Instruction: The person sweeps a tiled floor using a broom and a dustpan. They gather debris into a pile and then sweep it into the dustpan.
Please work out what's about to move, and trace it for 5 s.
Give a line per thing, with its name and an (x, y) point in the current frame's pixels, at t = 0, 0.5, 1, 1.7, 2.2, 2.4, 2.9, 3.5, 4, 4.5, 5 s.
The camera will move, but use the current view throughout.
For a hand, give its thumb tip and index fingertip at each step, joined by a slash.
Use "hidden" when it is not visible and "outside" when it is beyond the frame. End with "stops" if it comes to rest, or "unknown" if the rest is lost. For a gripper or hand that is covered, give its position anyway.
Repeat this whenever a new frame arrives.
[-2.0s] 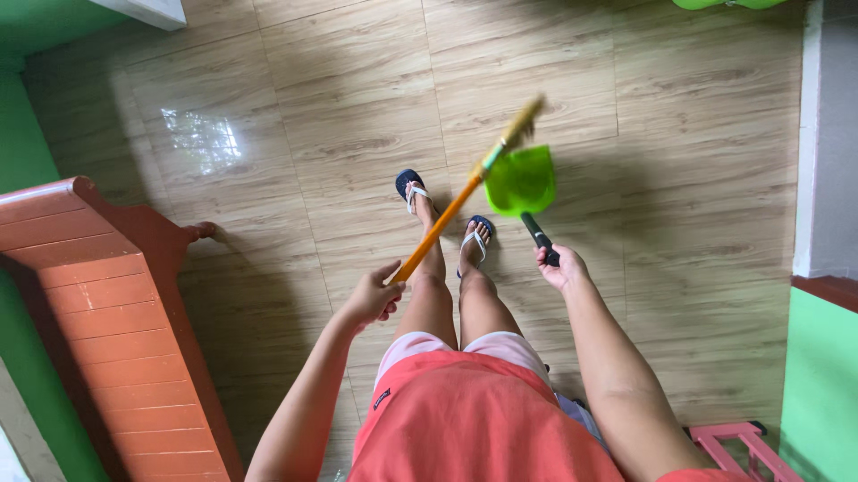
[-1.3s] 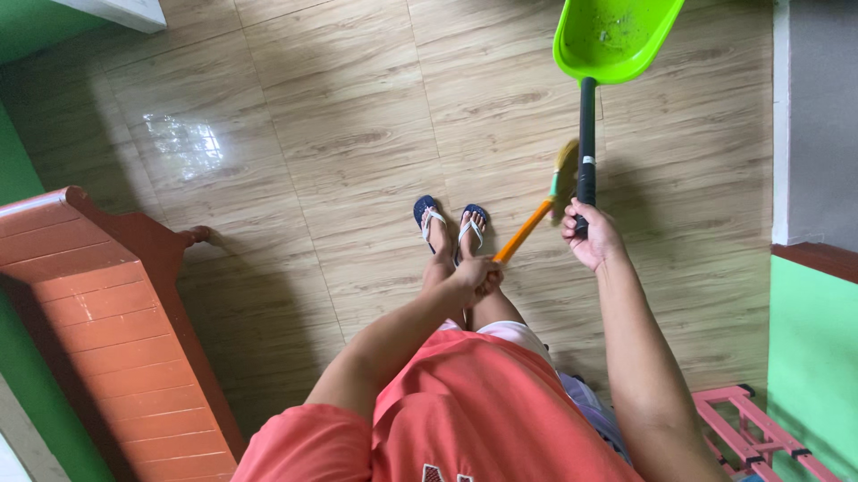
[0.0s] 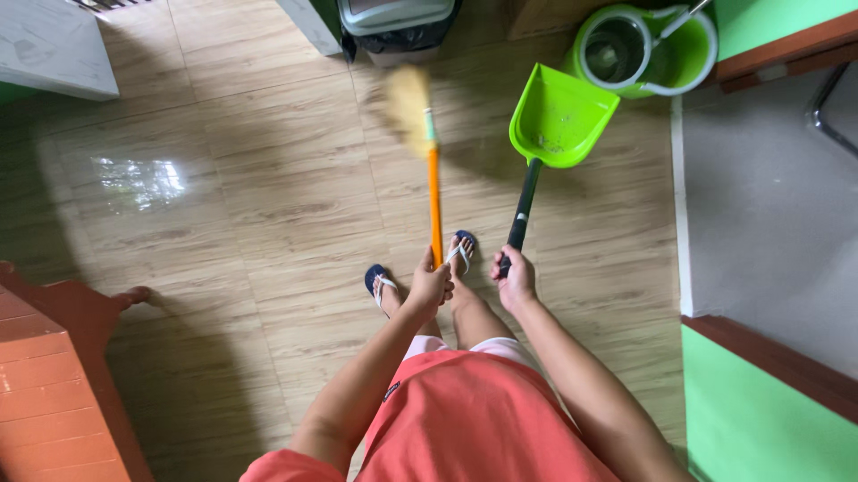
orange-handled broom: (432, 143) (411, 113) (350, 217) (129, 160) (114, 176) (82, 81) (25, 31) outside (116, 51) (148, 78) (153, 72)
green dustpan with black handle: (559, 123) (550, 102) (415, 108) (264, 121) (177, 83) (165, 60) (148, 47) (196, 88) (221, 111) (235, 123) (281, 115)
left hand: (447, 264)/(433, 244) (421, 172)/(420, 174) (319, 297)/(323, 287) (194, 282)/(187, 270) (162, 202)/(159, 204) (118, 169)/(122, 162) (62, 101)/(74, 102) (87, 57)/(91, 36) outside/(13, 118) (38, 148)/(59, 136) (97, 131)/(102, 129)
right hand: (507, 248)/(504, 252) (524, 221)/(519, 227) (437, 218)/(436, 224) (310, 207)/(313, 215) (239, 142)/(241, 151) (222, 125)/(225, 135) (180, 119)/(179, 128) (203, 147)/(204, 153) (232, 159)/(231, 164) (248, 176)/(240, 179) (234, 199)/(234, 201)

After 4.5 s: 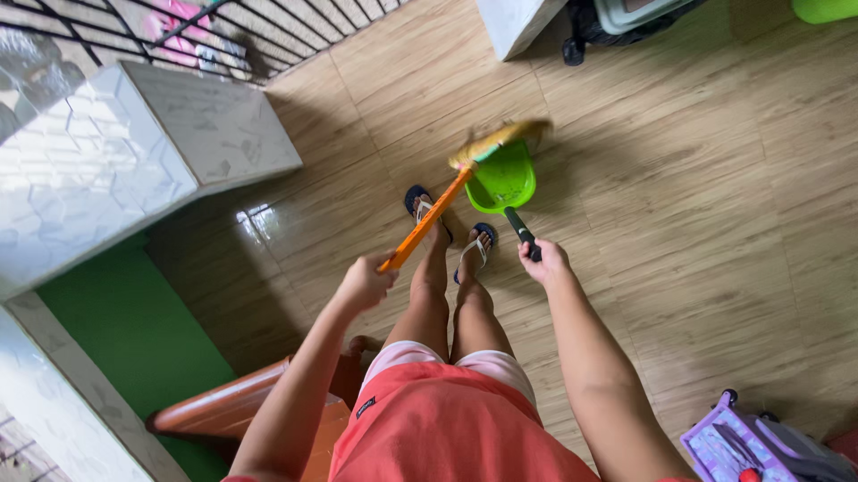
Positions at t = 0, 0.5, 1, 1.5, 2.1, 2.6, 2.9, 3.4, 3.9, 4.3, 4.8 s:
orange-handled broom: (469, 170) (500, 166) (575, 163) (692, 103) (746, 90) (702, 109) (674, 117) (707, 110) (755, 161) (780, 205) (799, 203)
green dustpan with black handle: (501, 181) (647, 174) outside outside (783, 3) (641, 116) (663, 61) (649, 110) (695, 149) (765, 155) outside
gray swing-lid trash bin: (637, 16) (637, 16) (637, 16) (637, 16) (637, 16) (637, 16) outside (672, 11) (657, 21) stops
left hand: (397, 273)/(395, 252) (453, 242)/(456, 239) (560, 180)/(562, 178) (746, 117)/(746, 142) (755, 129)/(765, 150) (694, 119)/(716, 123) (700, 91)/(720, 99) (697, 120)/(721, 127) (762, 154)/(798, 161) (799, 195)/(834, 216) (837, 210)/(819, 216)
right hand: (534, 233)/(520, 237) (602, 276)/(596, 276) (752, 210)/(742, 214) (848, 149)/(828, 154) outside (726, 13)/(724, 23) outside/(647, 2) (708, 21)/(673, 53) (782, 169)/(791, 181) outside outside

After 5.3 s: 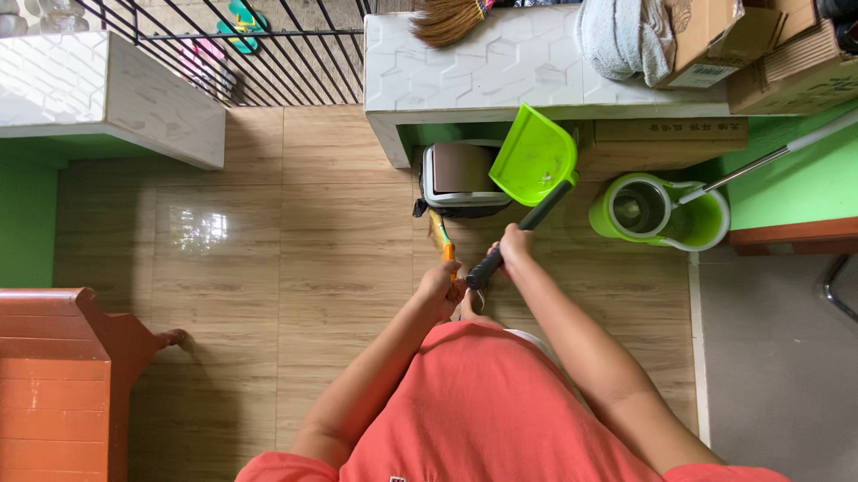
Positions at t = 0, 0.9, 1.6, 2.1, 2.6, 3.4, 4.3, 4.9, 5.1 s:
orange-handled broom: (446, 245) (389, 226) (379, 222) (381, 219) (383, 220) (392, 228) (535, 238) (496, 231) (493, 229)
green dustpan with black handle: (538, 161) (504, 158) (494, 156) (495, 155) (490, 152) (498, 162) (575, 205) (530, 158) (545, 165)
left hand: (455, 261)/(453, 271) (394, 244)/(396, 250) (381, 246)/(382, 248) (381, 243)/(387, 244) (384, 245)/(386, 247) (399, 254)/(404, 251) (535, 270)/(537, 270) (513, 257)/(509, 257) (508, 252)/(507, 251)
right hand: (510, 225)/(510, 232) (433, 226)/(436, 229) (416, 216)/(420, 219) (424, 219)/(427, 223) (431, 220)/(431, 225) (487, 209)/(487, 214) (611, 203)/(607, 211) (591, 163)/(586, 174) (598, 169)/(593, 179)

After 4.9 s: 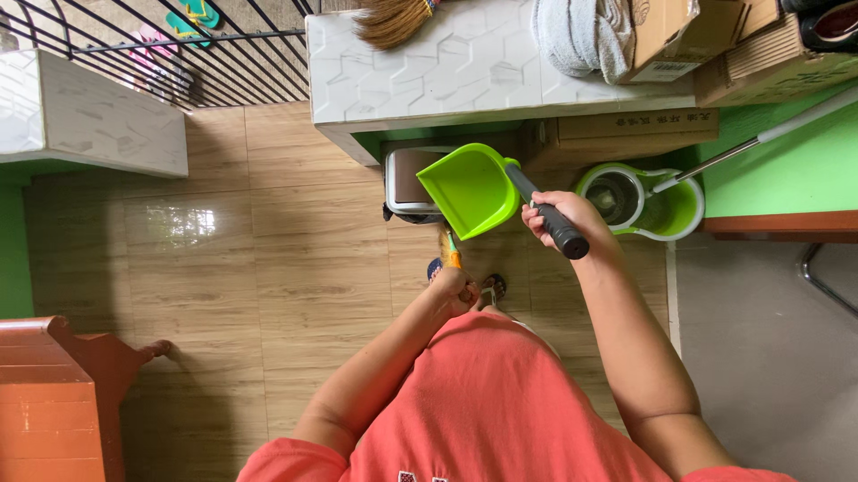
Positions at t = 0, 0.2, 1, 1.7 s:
orange-handled broom: (453, 252) (450, 250) (491, 231) (536, 167)
green dustpan with black handle: (472, 190) (490, 194) (512, 192) (504, 145)
left hand: (471, 278)/(467, 278) (466, 273)/(464, 273) (507, 251)/(505, 248) (534, 196)/(540, 198)
right hand: (534, 195)/(530, 205) (542, 199)/(539, 208) (528, 175)/(529, 184) (516, 133)/(511, 132)

